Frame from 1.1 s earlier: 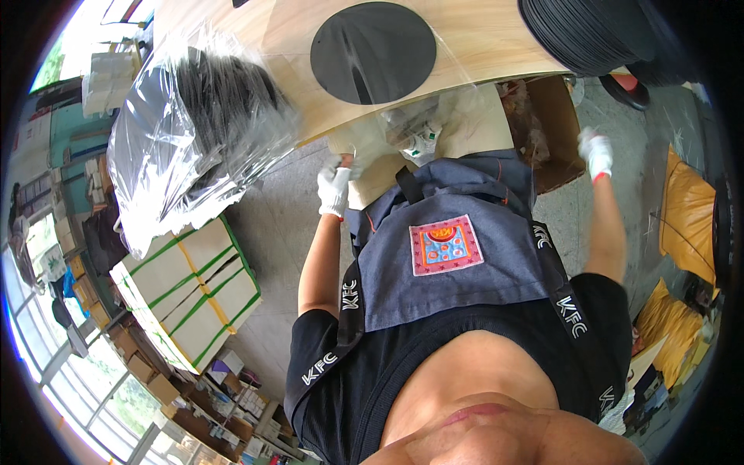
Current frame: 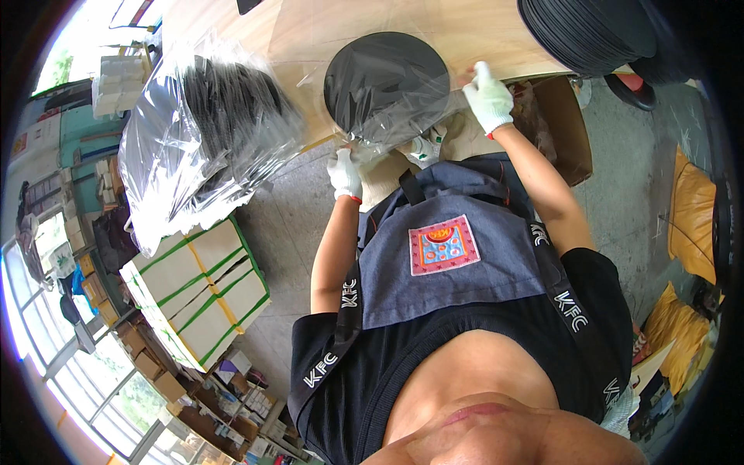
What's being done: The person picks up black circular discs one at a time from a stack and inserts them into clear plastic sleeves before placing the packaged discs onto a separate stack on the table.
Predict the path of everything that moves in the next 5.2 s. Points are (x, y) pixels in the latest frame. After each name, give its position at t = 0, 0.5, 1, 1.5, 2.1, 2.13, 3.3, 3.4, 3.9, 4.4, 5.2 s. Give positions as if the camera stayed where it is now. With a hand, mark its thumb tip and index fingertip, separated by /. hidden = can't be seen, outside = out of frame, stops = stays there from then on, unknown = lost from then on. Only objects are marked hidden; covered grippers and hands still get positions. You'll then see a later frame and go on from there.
black disc in clear plastic sleeve: (386, 88) (377, 77) (129, 165) (159, 149) stops
black circular disc: hidden hidden outside outside outside outside (603, 10) (575, 5) (426, 36) (506, 91) (446, 39)
clear plastic sleeve: hidden hidden hidden hidden hidden hidden hidden hidden hidden (376, 32) (399, 33)
left hand: (342, 149)/(348, 148) (347, 107)/(350, 103) (107, 256)/(109, 249) (150, 239)/(146, 230) (226, 248)/(223, 239) (240, 238)/(236, 229) (405, 99)/(401, 76) (397, 82)/(382, 49) (378, 48)/(360, 33) (410, 70)/(401, 53) (366, 57)/(370, 47)
right hand: (464, 82)/(473, 72) (458, 93)/(467, 83) (212, 103)/(205, 114) (433, 4)/outside outside outside (652, 56)/(647, 48) (637, 51)/(633, 36) (494, 61)/(494, 51) (565, 103)/(551, 83) (492, 61)/(490, 51)

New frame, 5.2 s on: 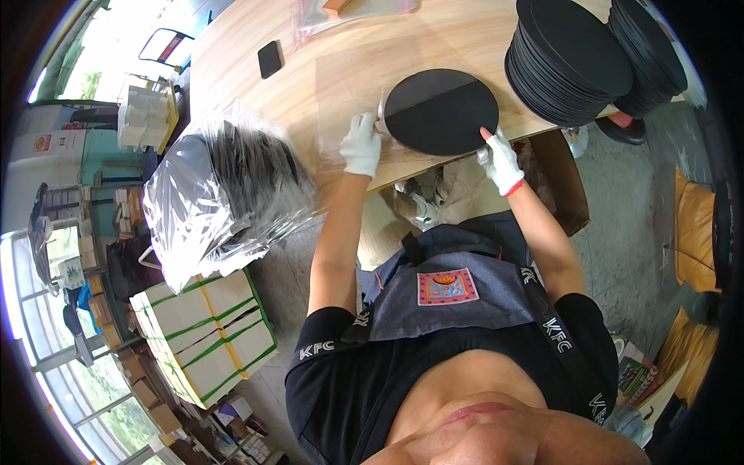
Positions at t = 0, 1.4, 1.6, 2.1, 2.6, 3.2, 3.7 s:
black circular disc: (441, 112) (393, 112) (393, 112) (399, 118) (399, 120) (404, 145) (411, 136)
clear plastic sleeve: (401, 107) (394, 124) (394, 125) (403, 132) (393, 126) (399, 147) (405, 139)
left hand: (373, 130)/(375, 121) (393, 200)/(397, 200) (390, 203)/(396, 201) (376, 216)/(375, 212) (373, 206)/(381, 196) (354, 206)/(356, 208) (366, 173)/(369, 176)
right hand: (483, 128)/(482, 118) (418, 196)/(414, 194) (398, 204)/(401, 197) (586, 187)/(591, 187) (469, 157)/(465, 150) (467, 134)/(472, 126) (487, 139)/(494, 136)

